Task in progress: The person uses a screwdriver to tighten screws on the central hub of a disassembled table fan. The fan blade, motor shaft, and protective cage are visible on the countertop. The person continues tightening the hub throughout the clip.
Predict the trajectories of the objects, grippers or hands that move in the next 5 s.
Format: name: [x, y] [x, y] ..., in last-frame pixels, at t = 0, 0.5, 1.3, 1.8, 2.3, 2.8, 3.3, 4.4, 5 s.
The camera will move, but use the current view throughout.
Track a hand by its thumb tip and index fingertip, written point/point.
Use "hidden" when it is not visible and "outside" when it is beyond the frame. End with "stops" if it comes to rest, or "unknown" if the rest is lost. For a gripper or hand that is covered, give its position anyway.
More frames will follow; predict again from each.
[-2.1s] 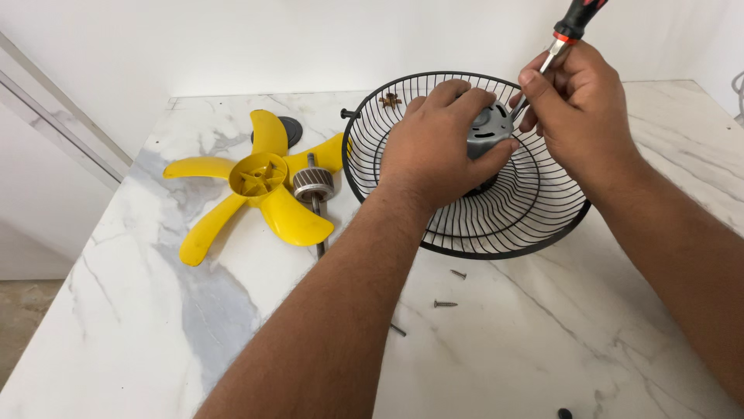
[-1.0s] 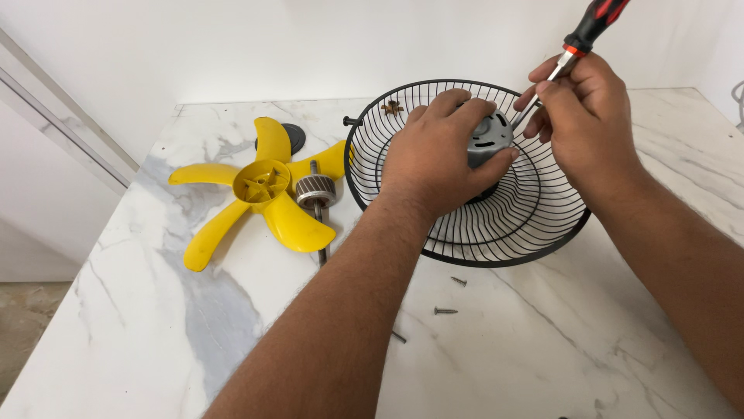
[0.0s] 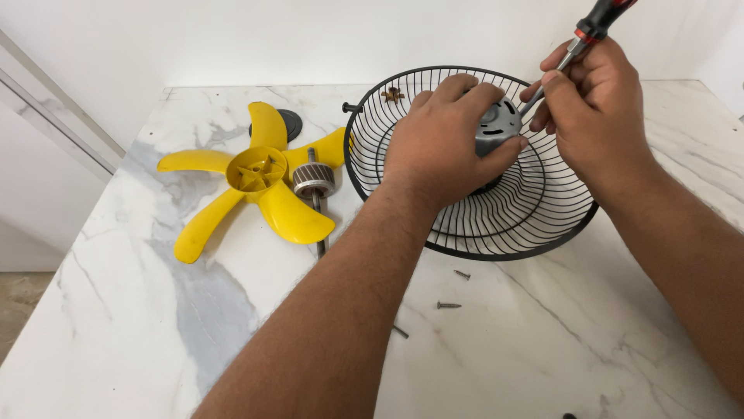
right hand: [554, 72]/[550, 63] [548, 71]/[550, 69] [549, 69]/[549, 64] [539, 71]/[542, 65] [561, 67]/[541, 61] [541, 67]/[550, 64] [537, 89]/[539, 67] [540, 87]/[532, 74] [546, 81]/[525, 77]

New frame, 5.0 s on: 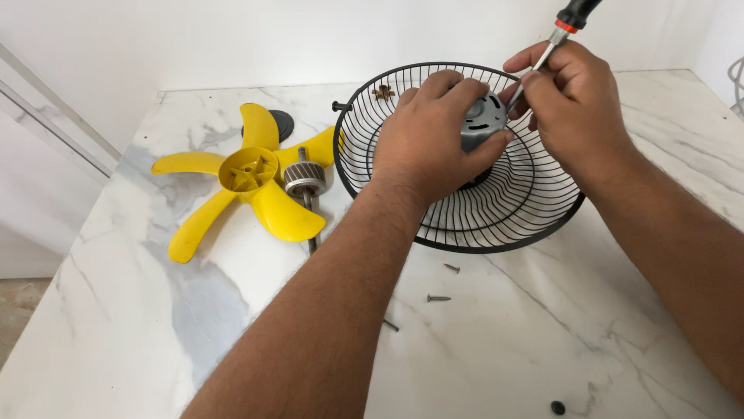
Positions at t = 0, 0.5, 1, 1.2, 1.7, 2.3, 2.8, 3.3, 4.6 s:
red and black screwdriver: [560, 34] [570, 38] [556, 33] [554, 32] [546, 26] [576, 53] [569, 45] [552, 33] [561, 39]
right hand: [533, 76]/[512, 73] [552, 63]/[517, 56] [517, 68]/[510, 71] [532, 69]/[509, 67] [519, 74]/[512, 69] [533, 82]/[534, 39] [533, 78]/[531, 39] [522, 78]/[526, 48] [517, 81]/[519, 48]

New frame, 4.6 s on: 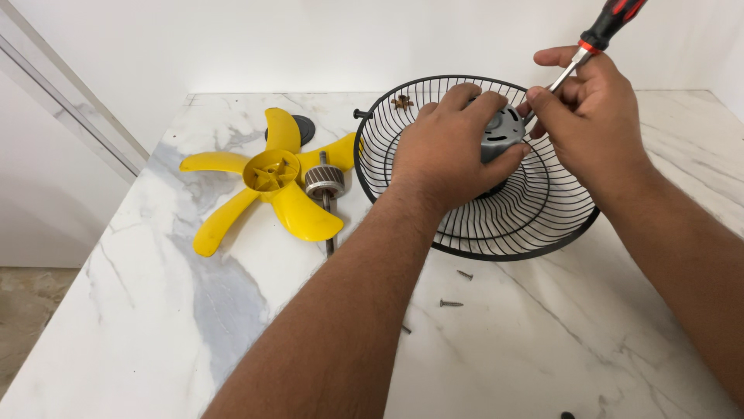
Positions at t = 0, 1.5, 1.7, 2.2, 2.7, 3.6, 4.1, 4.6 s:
red and black screwdriver: [582, 54] [588, 56] [588, 58] [575, 50] [577, 48] [580, 55] [571, 52] [567, 56]
right hand: [537, 93]/[540, 62] [548, 78]/[537, 78] [558, 79]/[537, 65] [544, 87]/[536, 73] [555, 88]/[540, 73] [534, 89]/[541, 81] stops

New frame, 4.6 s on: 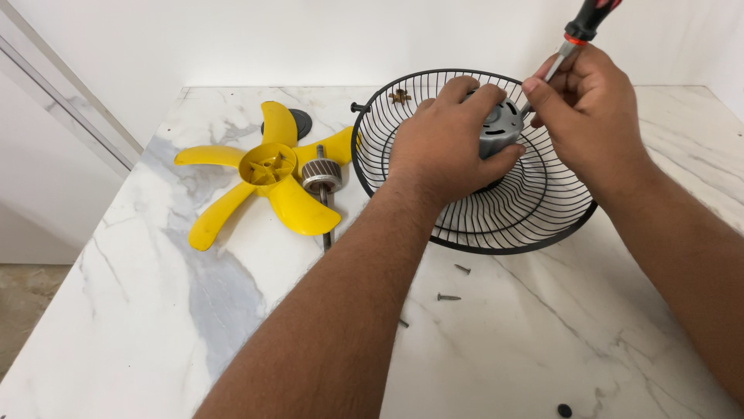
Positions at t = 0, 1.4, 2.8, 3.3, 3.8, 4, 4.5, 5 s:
red and black screwdriver: [568, 48] [567, 36] [581, 47] [569, 37] [557, 38] [561, 32] [584, 29] [570, 38]
right hand: [532, 80]/[539, 79] [535, 89]/[534, 70] [538, 89]/[537, 68] [546, 87]/[534, 68] [523, 84]/[534, 73] [541, 89]/[533, 69] [552, 79]/[551, 60] [542, 84]/[543, 65]

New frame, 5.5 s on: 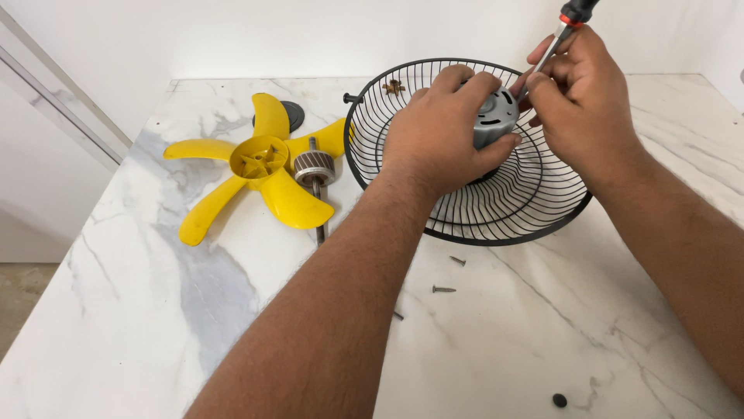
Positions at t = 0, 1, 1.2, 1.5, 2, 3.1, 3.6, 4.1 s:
red and black screwdriver: [565, 29] [559, 32] [551, 32] [558, 53] [573, 37] [573, 35] [570, 30] [566, 28]
right hand: [537, 75]/[539, 55] [531, 74]/[534, 55] [526, 76]/[529, 61] [519, 82]/[530, 69] [531, 65]/[539, 49] [529, 88]/[558, 22] stops

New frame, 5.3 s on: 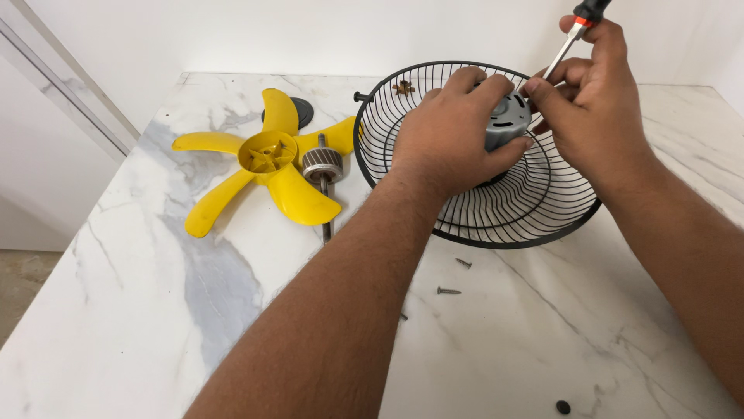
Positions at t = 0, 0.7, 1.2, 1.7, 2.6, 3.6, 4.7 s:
red and black screwdriver: [578, 29] [597, 25] [586, 31] [581, 33] [577, 28] [580, 33] [578, 27]
right hand: [536, 84]/[573, 30] [566, 49]/[578, 26] [558, 58]/[570, 31] [554, 64]/[565, 36] [545, 76]/[554, 51] [538, 84]/[549, 57] [532, 80]/[540, 71]

